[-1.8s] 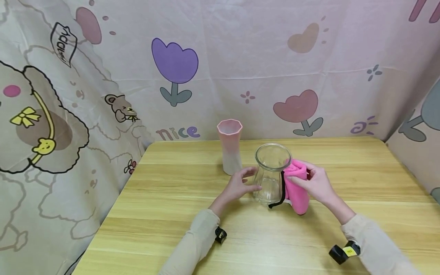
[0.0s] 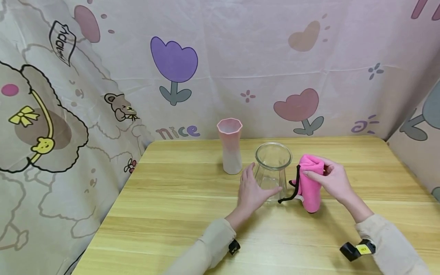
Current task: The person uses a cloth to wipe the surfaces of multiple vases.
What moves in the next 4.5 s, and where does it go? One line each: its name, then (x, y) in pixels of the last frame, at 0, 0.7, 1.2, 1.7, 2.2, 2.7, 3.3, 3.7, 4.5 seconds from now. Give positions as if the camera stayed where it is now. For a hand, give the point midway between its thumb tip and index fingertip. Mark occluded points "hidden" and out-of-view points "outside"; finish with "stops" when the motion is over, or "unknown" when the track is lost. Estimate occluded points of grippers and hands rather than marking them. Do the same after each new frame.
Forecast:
pink cloth with black trim: (310, 184) (308, 184) (308, 186) (305, 179) (301, 176) (301, 194) (308, 203) (303, 196) (300, 179)
right hand: (305, 166) (303, 165) (303, 168) (299, 162) (293, 158) (284, 178) (284, 188) (285, 178) (292, 161)

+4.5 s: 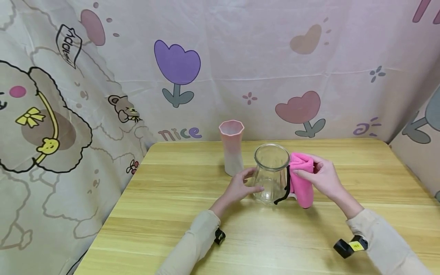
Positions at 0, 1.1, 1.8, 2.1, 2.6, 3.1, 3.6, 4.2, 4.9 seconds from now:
clear glass vase: (269, 175) (270, 175) (270, 175) (270, 175) (270, 174) (270, 174) (274, 171) (277, 164) (280, 158)
pink cloth with black trim: (301, 180) (307, 205) (307, 199) (298, 189) (300, 185) (308, 184) (312, 188) (311, 189) (309, 190)
right hand: (294, 163) (285, 190) (286, 182) (288, 169) (294, 165) (302, 165) (307, 168) (305, 169) (303, 169)

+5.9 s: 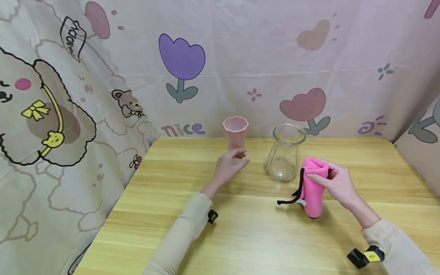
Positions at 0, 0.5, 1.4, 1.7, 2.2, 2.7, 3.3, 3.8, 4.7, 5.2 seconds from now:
pink and white vase: (236, 143) (236, 143) (239, 151) (245, 159) (259, 172) (265, 177) stops
pink cloth with black trim: (313, 188) (315, 188) (314, 189) (313, 189) (311, 189) (306, 188) (294, 182) (290, 193) (298, 208) (297, 206)
left hand: (244, 156) (226, 148) (235, 157) (241, 166) (253, 179) (257, 184) stops
right hand: (308, 167) (309, 167) (309, 170) (308, 169) (306, 169) (299, 169) (285, 168) (276, 179) (272, 196) (274, 194)

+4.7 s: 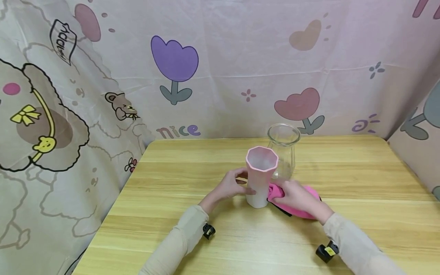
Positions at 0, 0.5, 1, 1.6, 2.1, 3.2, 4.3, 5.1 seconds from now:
pink cloth with black trim: (293, 207) (292, 205) (286, 195) (289, 181) (284, 195) (292, 207) (290, 183) (293, 183)
right hand: (267, 196) (269, 194) (273, 179) (281, 166) (271, 181) (267, 196) (284, 166) (288, 166)

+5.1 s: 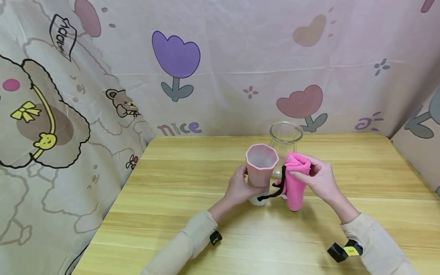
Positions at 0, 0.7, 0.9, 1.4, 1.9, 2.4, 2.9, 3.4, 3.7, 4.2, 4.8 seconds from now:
pink cloth with black trim: (296, 182) (295, 186) (294, 183) (284, 170) (282, 188) (288, 202) (288, 202) (282, 183) (283, 175) (281, 187) (287, 199)
left hand: (258, 179) (250, 178) stops
right hand: (291, 165) (290, 168) (289, 166) (273, 158) (267, 173) (266, 191) (266, 191) (272, 166) (274, 158) (268, 171) (266, 188)

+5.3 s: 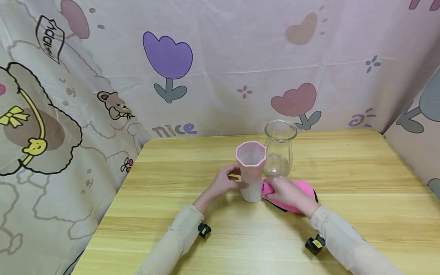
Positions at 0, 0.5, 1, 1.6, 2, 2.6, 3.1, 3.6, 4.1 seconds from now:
pink cloth with black trim: (287, 202) (282, 196) (278, 182) (286, 178) (293, 181) (297, 181) (296, 182) (289, 181) (279, 171)
right hand: (262, 195) (261, 182) (266, 166) (277, 162) (285, 164) (288, 165) (287, 166) (279, 165) (267, 159)

